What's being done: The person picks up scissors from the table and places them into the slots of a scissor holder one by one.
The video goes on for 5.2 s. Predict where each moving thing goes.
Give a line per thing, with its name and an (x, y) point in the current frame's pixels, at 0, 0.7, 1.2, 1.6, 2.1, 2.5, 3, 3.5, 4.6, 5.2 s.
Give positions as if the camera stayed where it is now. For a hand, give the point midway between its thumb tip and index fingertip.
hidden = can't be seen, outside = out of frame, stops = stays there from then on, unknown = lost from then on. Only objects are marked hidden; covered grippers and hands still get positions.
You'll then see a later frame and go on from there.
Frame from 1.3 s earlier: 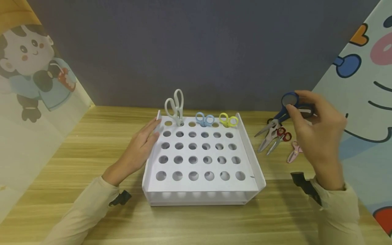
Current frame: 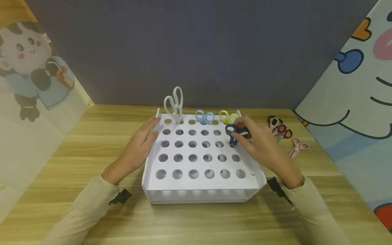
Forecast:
small pink scissors: (297, 148) (297, 148) (297, 148) (297, 148) (297, 148) (297, 148) (297, 148) (295, 150) (294, 150) (297, 137)
right hand: (235, 131) (240, 129) (263, 117) (276, 114) (290, 117) (293, 123) (300, 133) (299, 140) (299, 142) (298, 126)

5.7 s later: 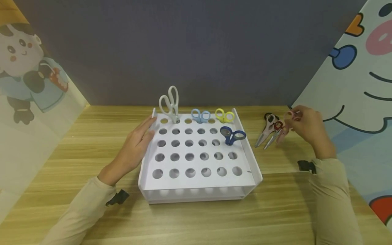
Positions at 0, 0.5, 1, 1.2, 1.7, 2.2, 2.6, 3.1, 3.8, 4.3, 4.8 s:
small pink scissors: (287, 127) (282, 123) (279, 120) (278, 118) (277, 115) (273, 109) (263, 106) (221, 120) (204, 140) stops
right hand: (292, 116) (287, 110) (285, 106) (284, 105) (286, 98) (291, 91) (277, 92) (225, 103) (202, 131) (202, 135) (214, 132)

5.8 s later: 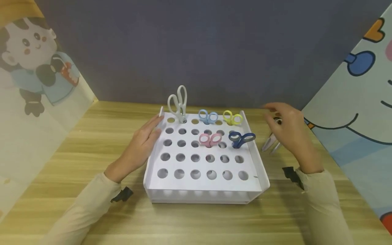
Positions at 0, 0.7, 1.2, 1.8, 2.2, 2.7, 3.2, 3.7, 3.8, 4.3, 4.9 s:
red scissors: (276, 146) (276, 146) (282, 139) (286, 141) (287, 142) (285, 134) (288, 122) (287, 117) (287, 116) (285, 110) (284, 103)
right hand: (267, 110) (281, 115) (286, 132) (289, 138) (289, 139) (288, 128) (290, 120) (289, 117) (289, 116) (287, 110) (285, 103)

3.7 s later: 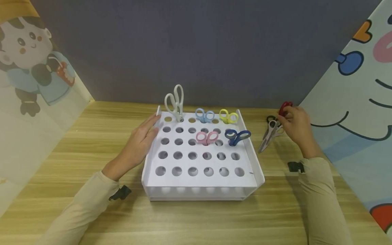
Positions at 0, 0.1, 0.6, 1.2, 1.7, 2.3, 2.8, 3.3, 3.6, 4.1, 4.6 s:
red scissors: (281, 115) (280, 114) (278, 108) (277, 102) (270, 100) (243, 92) (194, 103) (172, 127) (172, 145) (165, 143) (174, 132)
right hand: (283, 115) (283, 114) (280, 109) (279, 102) (270, 100) (240, 101) (194, 116) (180, 129) (174, 140) (174, 148) (179, 131)

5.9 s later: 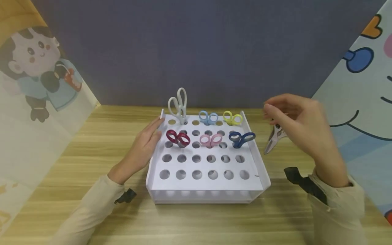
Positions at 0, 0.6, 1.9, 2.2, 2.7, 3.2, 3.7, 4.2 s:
large pale pink scissors: (274, 137) (274, 137) (284, 150) (283, 142) (284, 146) (286, 138) (285, 127) (282, 120)
right hand: (267, 108) (281, 115) (280, 138) (281, 133) (275, 133) (279, 125) (283, 113) (283, 108)

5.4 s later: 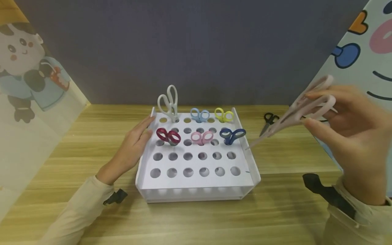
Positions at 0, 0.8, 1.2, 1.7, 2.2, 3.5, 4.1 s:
large pale pink scissors: (290, 118) (243, 156) stops
small black scissors: (269, 122) (269, 122) (269, 122) (269, 122) (269, 122) (265, 125) (268, 133)
right hand: (314, 110) (250, 163) (249, 163) (267, 131) (272, 111) (269, 122) (272, 125)

